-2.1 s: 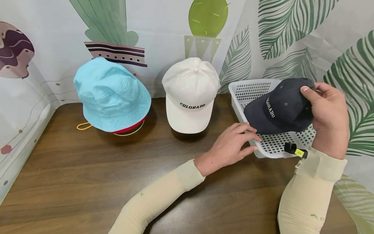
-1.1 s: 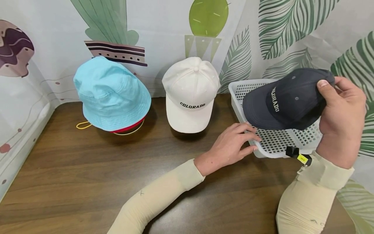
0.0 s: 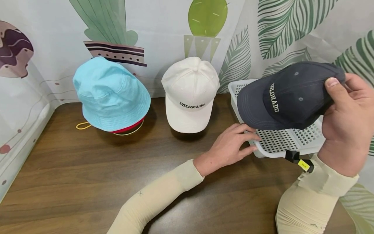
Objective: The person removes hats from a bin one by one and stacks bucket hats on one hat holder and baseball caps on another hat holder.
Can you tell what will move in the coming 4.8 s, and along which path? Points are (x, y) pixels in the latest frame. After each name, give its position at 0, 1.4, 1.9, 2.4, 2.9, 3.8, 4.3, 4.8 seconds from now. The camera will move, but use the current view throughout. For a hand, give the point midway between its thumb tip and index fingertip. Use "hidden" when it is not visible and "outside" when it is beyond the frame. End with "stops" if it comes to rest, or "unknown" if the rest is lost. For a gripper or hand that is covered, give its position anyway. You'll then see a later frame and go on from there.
dark gray Colorado baseball cap: (289, 96) hidden (268, 128) (245, 137) (231, 137) (233, 130) (230, 128) (229, 124)
left hand: (253, 144) (222, 115) (213, 104) (211, 104) (201, 113) (213, 158) (206, 155) (196, 146)

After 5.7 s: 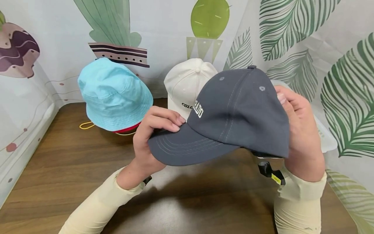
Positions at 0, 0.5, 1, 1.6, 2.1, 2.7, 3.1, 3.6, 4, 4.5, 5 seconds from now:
dark gray Colorado baseball cap: (229, 117) (212, 103) (198, 100) (193, 101) (195, 101) (198, 100) (199, 99) (201, 96) (202, 94) (198, 107) (194, 107)
left hand: (173, 136) (166, 117) (159, 111) (156, 107) (156, 109) (151, 105) (148, 106) (150, 104) (153, 111) (159, 129) (170, 138)
right hand: (262, 96) (264, 97) (239, 110) (224, 113) (233, 111) (244, 100) (250, 98) (248, 98) (237, 101) (230, 107) (238, 116)

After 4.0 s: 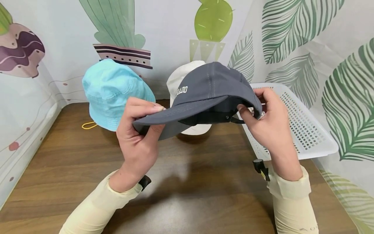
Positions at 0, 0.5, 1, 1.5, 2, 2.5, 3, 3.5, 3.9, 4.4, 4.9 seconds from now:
dark gray Colorado baseball cap: (206, 96) (202, 108) (198, 108) (197, 111) (202, 116) (211, 128) (221, 115) (212, 121) (201, 132) (198, 129) (196, 117)
left hand: (159, 112) (165, 130) (175, 139) (192, 140) (195, 145) (199, 165) (161, 112) (161, 102) (163, 101) (161, 107) (159, 96)
right hand: (240, 103) (233, 109) (241, 118) (230, 107) (229, 103) (235, 100) (253, 93) (244, 98) (236, 105) (232, 103) (227, 98)

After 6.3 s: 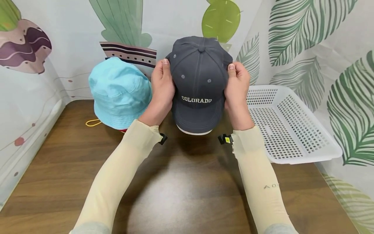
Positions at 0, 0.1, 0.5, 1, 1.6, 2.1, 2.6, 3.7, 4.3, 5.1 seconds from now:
dark gray Colorado baseball cap: (199, 83) (199, 83) (200, 85) (201, 87) (200, 89) (201, 91) (201, 94) stops
left hand: (165, 65) (166, 66) (169, 68) (173, 70) (172, 76) (174, 79) (174, 83) (174, 84) (171, 86) (169, 82)
right hand: (222, 67) (223, 67) (221, 69) (220, 75) (220, 79) (220, 82) (220, 85) (219, 86) (221, 87) (225, 86)

